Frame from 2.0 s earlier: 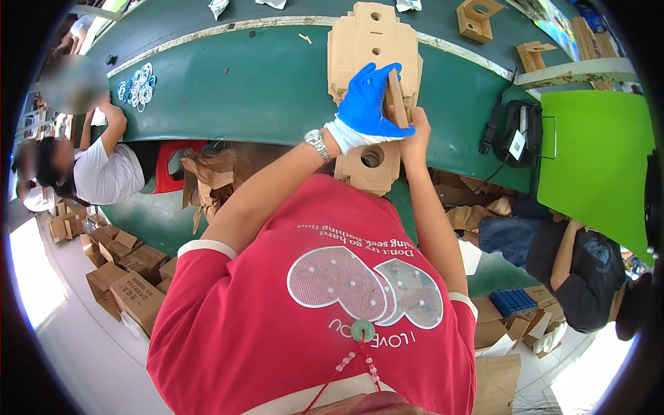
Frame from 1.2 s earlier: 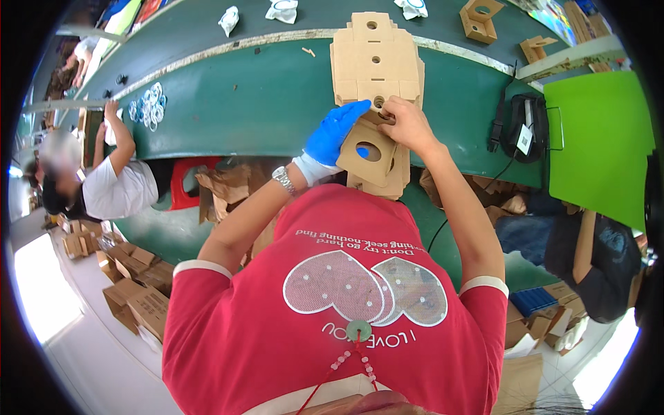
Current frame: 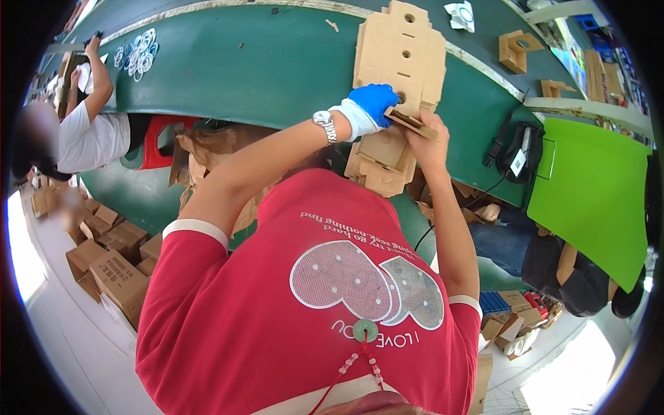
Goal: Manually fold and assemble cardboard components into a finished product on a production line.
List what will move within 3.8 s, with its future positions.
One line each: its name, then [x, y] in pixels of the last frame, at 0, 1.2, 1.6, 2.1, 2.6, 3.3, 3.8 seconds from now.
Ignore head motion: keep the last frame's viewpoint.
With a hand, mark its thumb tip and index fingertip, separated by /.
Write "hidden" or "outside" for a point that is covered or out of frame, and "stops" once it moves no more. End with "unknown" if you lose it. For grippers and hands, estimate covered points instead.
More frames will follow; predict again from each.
brown die-cut cardboard box: [399, 133] [493, 11] stops
brown die-cut cardboard box: [400, 67] [398, 82] [411, 69] [387, 104] [405, 149] [413, 202] [423, 206]
left hand: [388, 124]/[391, 108] [341, 101]/[340, 98] [389, 147]/[381, 135] [346, 56]/[371, 49] [410, 160]/[390, 110] [430, 157]/[429, 140] [421, 165]/[429, 152]
right hand: [407, 126]/[414, 122] [398, 161]/[423, 147] [403, 145]/[405, 141] [431, 147]/[415, 171] [446, 130]/[446, 90] [468, 155]/[443, 152] [467, 169]/[455, 171]

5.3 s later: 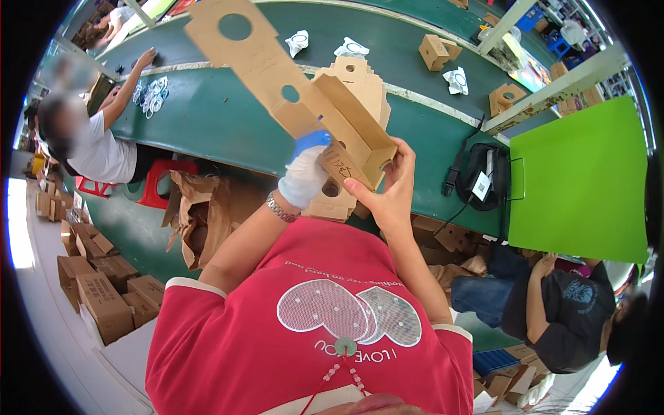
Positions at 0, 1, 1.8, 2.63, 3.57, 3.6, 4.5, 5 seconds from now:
brown die-cut cardboard box: [332, 124] [337, 200] [321, 204] [334, 132] [318, 153] [318, 153] [326, 160] [323, 164]
left hand: [319, 138]/[328, 119] [316, 175]/[307, 149] [335, 160]/[332, 151] [353, 155]/[329, 108] [317, 161]/[333, 127] [316, 159]/[332, 128] [329, 146]/[335, 125] [330, 147]/[338, 121]
right hand: [343, 186]/[388, 138] [361, 174]/[367, 167] [337, 174]/[345, 167] [344, 143]/[354, 141] [335, 149]/[343, 141] [336, 149]/[343, 142] [332, 142]/[334, 141] [337, 148]/[336, 135]

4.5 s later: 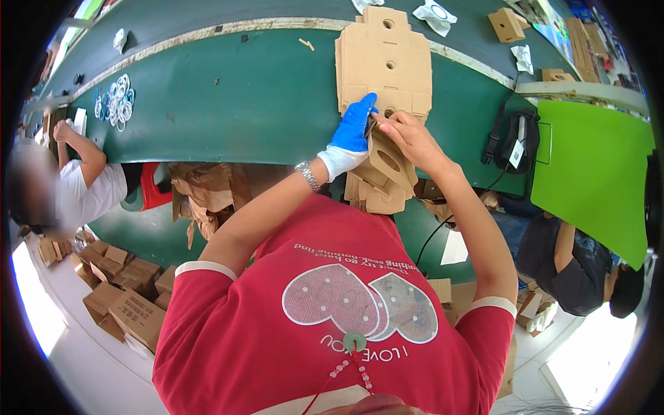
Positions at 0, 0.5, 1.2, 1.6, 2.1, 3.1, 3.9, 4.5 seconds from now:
brown die-cut cardboard box: [386, 159] [383, 164] [392, 156] [393, 153] [333, 51] outside stops
brown die-cut cardboard box: hidden hidden [406, 98] [406, 98] [406, 98] [422, 111] [439, 236] [434, 262]
left hand: [369, 122]/[374, 98] [374, 127]/[384, 99] [375, 135]/[387, 121] [379, 133]/[388, 117] [306, 58]/[308, 55] [388, 164]/[379, 157] [393, 174]/[399, 159] [404, 179]/[388, 135]
right hand: [383, 129]/[380, 122] [386, 131]/[382, 114] [402, 153]/[409, 131] [405, 144]/[409, 133] [410, 120]/[424, 110] [403, 158]/[404, 158] [490, 132]/[453, 115] [440, 160]/[417, 147]

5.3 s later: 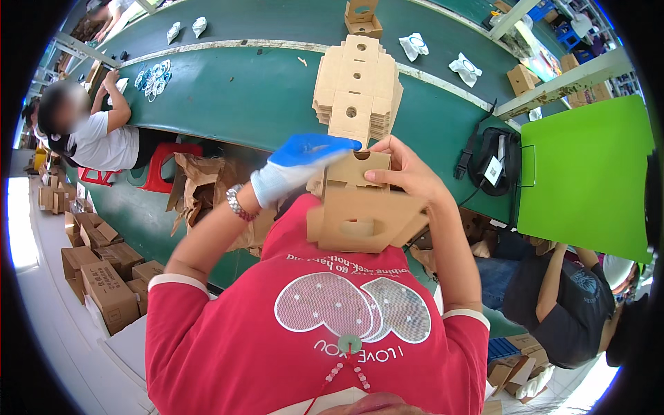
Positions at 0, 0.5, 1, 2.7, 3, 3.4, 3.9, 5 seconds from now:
brown die-cut cardboard box: [360, 202] [349, 224] [335, 162] [366, 152] [364, 171] [342, 188] [333, 127] [333, 139]
left hand: [344, 150]/[356, 149] [354, 160]/[354, 148] [310, 107]/[333, 82] [340, 157]/[332, 136] [327, 164]/[336, 155] [347, 155]/[342, 139] [333, 169]/[302, 116] [328, 143]/[329, 100]
right hand: [369, 166]/[373, 152] [366, 162]/[375, 146] [393, 142]/[402, 147] [381, 149]/[383, 150] [388, 155]/[379, 167] [349, 161]/[351, 163] [356, 129]/[368, 117] [350, 132]/[357, 124]

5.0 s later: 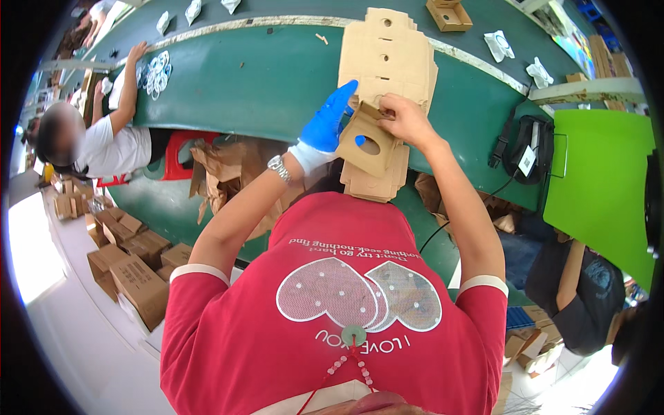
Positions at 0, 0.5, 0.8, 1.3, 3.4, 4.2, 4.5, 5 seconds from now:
brown die-cut cardboard box: [368, 140] [371, 137] [373, 134] [360, 108] outside stops
brown die-cut cardboard box: [385, 67] [385, 67] [385, 67] [385, 67] [359, 122] [376, 168] [370, 163] [372, 171]
left hand: [361, 138]/[360, 91] [364, 123]/[373, 107] [370, 117]/[377, 110] [337, 119]/[344, 97] [351, 81]/[361, 72] [370, 124]/[375, 97] [375, 89]/[363, 58] [368, 105]/[367, 94]
right hand: [382, 121]/[389, 112] [388, 149]/[390, 117] [393, 129]/[394, 120] [379, 112]/[386, 100] [473, 84]/[429, 67] [420, 127]/[398, 125] [428, 108]/[401, 111] [439, 125]/[429, 115]

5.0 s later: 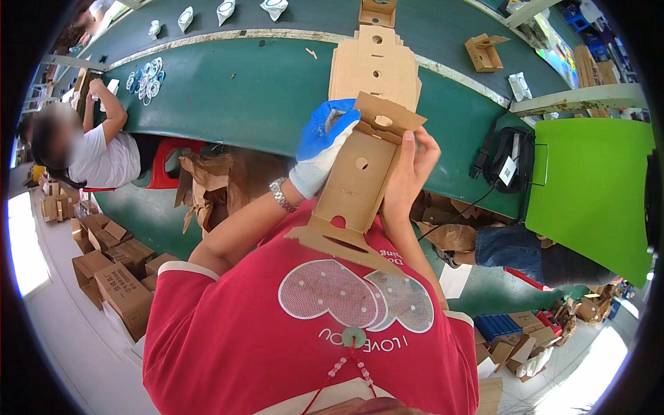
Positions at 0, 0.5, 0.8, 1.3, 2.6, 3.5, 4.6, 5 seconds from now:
brown die-cut cardboard box: [358, 182] [355, 192] [348, 185] [330, 104] [367, 166] [365, 209] [373, 116] [370, 124]
left hand: [356, 118]/[355, 108] [348, 129]/[353, 124] [356, 146]/[350, 132] [322, 47]/[343, 22] [340, 160]/[352, 141] [340, 141]/[350, 150] [380, 148]/[374, 92] [377, 150]/[370, 99]
right hand: [423, 137]/[413, 128] [380, 151]/[368, 134] [369, 147]/[371, 139] [405, 125]/[412, 136] [388, 177]/[375, 157] [390, 157]/[380, 163] [384, 124]/[394, 120] [382, 123]/[394, 122]

